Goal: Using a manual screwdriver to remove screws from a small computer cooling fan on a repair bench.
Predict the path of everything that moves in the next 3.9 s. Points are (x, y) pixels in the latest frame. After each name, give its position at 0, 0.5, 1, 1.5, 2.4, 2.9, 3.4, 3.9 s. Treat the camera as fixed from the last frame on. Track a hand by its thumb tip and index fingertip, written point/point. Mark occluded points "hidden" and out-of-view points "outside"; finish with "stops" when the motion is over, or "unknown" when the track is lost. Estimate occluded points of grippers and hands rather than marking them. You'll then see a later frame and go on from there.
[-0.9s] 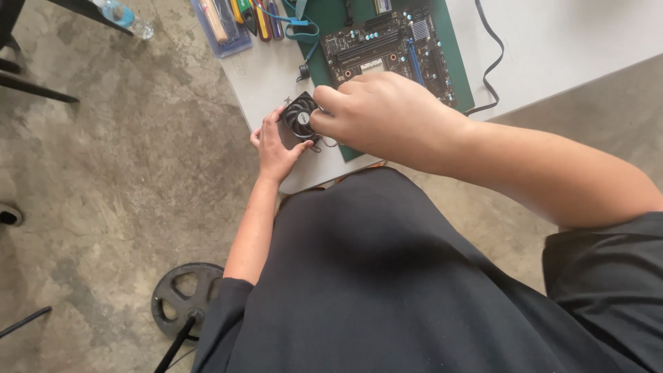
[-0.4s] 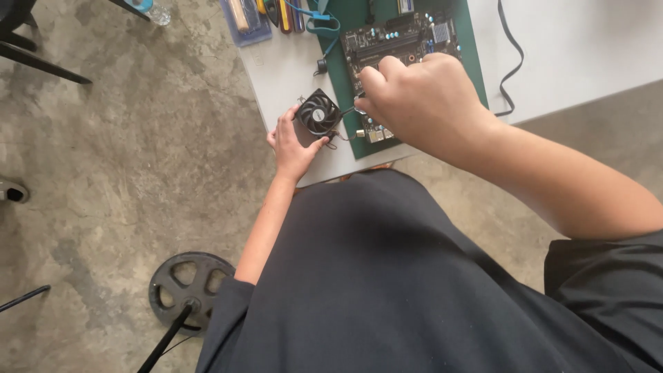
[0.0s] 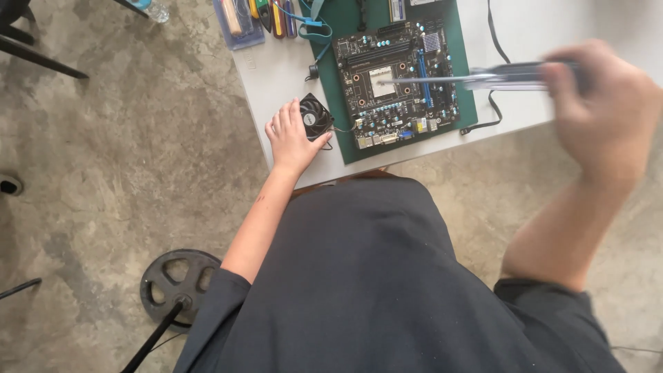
small black cooling fan: (312, 117) (325, 97) (377, 96) (397, 93) (406, 106) (410, 108) (406, 102) (402, 105)
long screwdriver with clear dark handle: (487, 79) (565, 105) (531, 61) stops
left hand: (331, 133)/(294, 100) (343, 113)/(308, 84) (397, 113)/(358, 79) (409, 116)/(382, 75) (412, 133)/(395, 89) (410, 134)/(413, 87) (403, 128)/(419, 81) (396, 124)/(420, 78)
right hand: (549, 65)/(547, 61) (587, 138)/(570, 143) (511, 109)/(527, 97) (490, 126)/(518, 92) (477, 135)/(502, 100) stops

